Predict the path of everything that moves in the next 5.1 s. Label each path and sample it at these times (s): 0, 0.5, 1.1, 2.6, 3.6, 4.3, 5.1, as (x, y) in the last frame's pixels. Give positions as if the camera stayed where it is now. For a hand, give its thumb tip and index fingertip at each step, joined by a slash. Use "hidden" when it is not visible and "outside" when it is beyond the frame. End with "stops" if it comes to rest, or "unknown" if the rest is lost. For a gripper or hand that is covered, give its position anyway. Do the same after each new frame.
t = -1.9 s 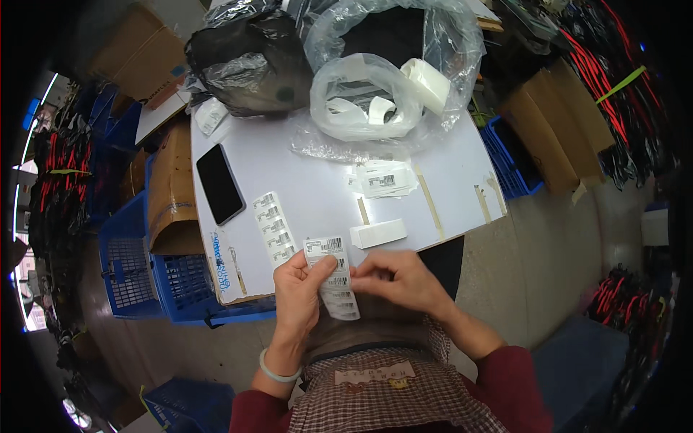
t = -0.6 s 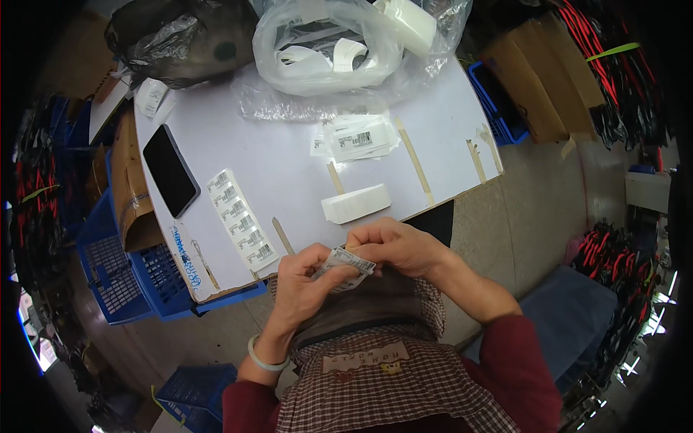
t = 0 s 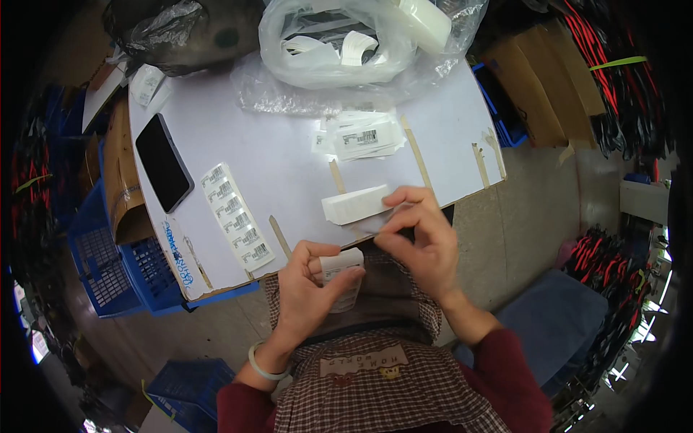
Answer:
barcode sticker strip: (342, 276) hidden hidden (302, 276) (320, 263) (342, 213) (318, 260)
white tag with barcode sticker: (355, 202) (353, 205) (352, 206) (364, 138) (364, 138) hidden hidden
white tag with barcode sticker: hidden hidden hidden (356, 204) (353, 207) (364, 138) (364, 138)
left hand: (346, 262)/(338, 252) (339, 215)/(331, 230) (349, 208)/(331, 227) (321, 234)/(322, 228) (347, 207)/(326, 225) (343, 157)/(343, 166) (332, 224)/(329, 232)
right hand: (378, 240)/(385, 228) (369, 205)/(376, 206) (366, 202)/(376, 202) (383, 204)/(386, 200) (370, 200)/(376, 198) (356, 180)/(369, 167) (377, 206)/(383, 205)

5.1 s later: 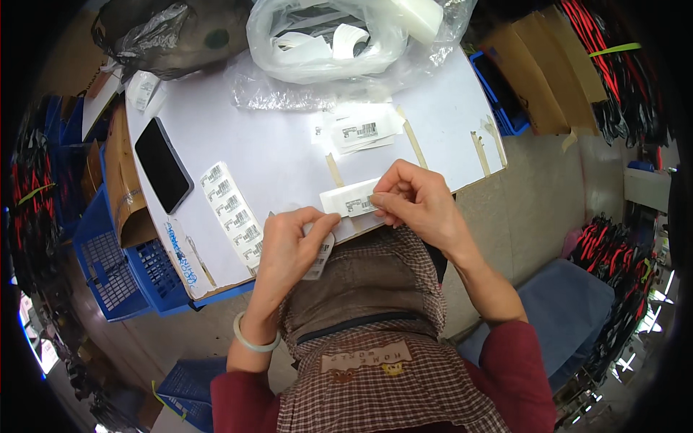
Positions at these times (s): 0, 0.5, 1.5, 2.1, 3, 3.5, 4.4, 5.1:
barcode sticker strip: (319, 254) (322, 256) (305, 187) (324, 244) (316, 250) (322, 252) (336, 213) (323, 237)
white tag with barcode sticker: (353, 199) (352, 200) (349, 141) (360, 140) (360, 140) (360, 140) hidden hidden
white tag with barcode sticker: hidden hidden (355, 197) (355, 197) (355, 197) (353, 200) (360, 137) (360, 137)
left hand: (331, 218)/(329, 226) (338, 210)/(330, 225) (337, 139)/(316, 154) (331, 227)/(327, 207) (329, 215)/(326, 228) (346, 194)/(326, 217) (334, 209)/(336, 190) (334, 209)/(327, 222)
right hand: (375, 198)/(382, 197) (369, 195)/(379, 196) (361, 139)/(385, 131) (346, 221)/(347, 204) (371, 194)/(377, 198) (371, 187)/(379, 187) (351, 205)/(354, 187) (368, 197)/(373, 196)

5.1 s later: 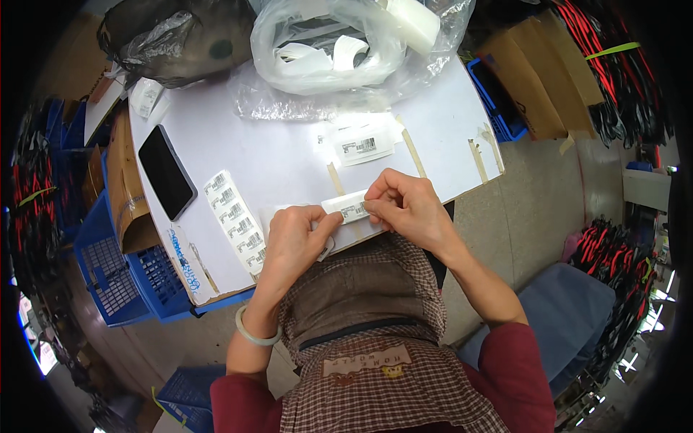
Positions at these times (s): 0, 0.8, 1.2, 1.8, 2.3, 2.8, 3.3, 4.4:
barcode sticker strip: (324, 245) (308, 218) (314, 190) (317, 201) (322, 229) (288, 215) (280, 207) (337, 121)
white tag with barcode sticker: (353, 208) (361, 176) (350, 152) (355, 152) (360, 148) (360, 148) (360, 148) hidden
left hand: (334, 216)/(328, 230) (333, 182)/(320, 207) (332, 155)/(314, 174) (325, 161)/(331, 182) (323, 227)/(327, 218) (329, 222)/(326, 231) (337, 214)/(331, 230) (388, 201)/(389, 176)
right hand: (368, 205)/(373, 204) (376, 172)/(381, 169) (367, 145)/(389, 141) (364, 156)/(381, 140) (352, 233)/(348, 217) (376, 205)/(381, 203) (368, 202)/(375, 201) (398, 109)/(381, 113)

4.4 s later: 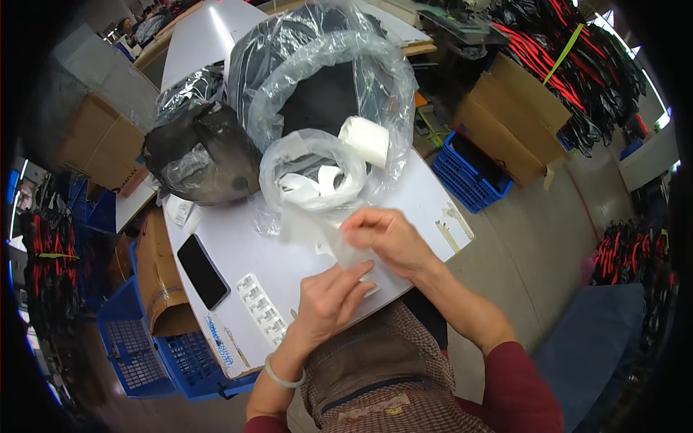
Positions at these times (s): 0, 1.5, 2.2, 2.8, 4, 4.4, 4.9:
barcode sticker strip: (263, 311) (243, 332) (312, 380) (329, 366) (321, 325) stops
left hand: (368, 284)/(365, 267) (259, 309)/(257, 316) (328, 324)/(325, 325) (347, 342)/(331, 346) (339, 311)/(338, 315) (342, 302)/(338, 314) (341, 301)/(338, 314)
right hand: (360, 220)/(351, 224) (275, 324)/(267, 301) (324, 314)/(327, 310) (337, 327)/(347, 336) (372, 291)/(376, 290) (366, 289)/(373, 290) (365, 289)/(372, 291)

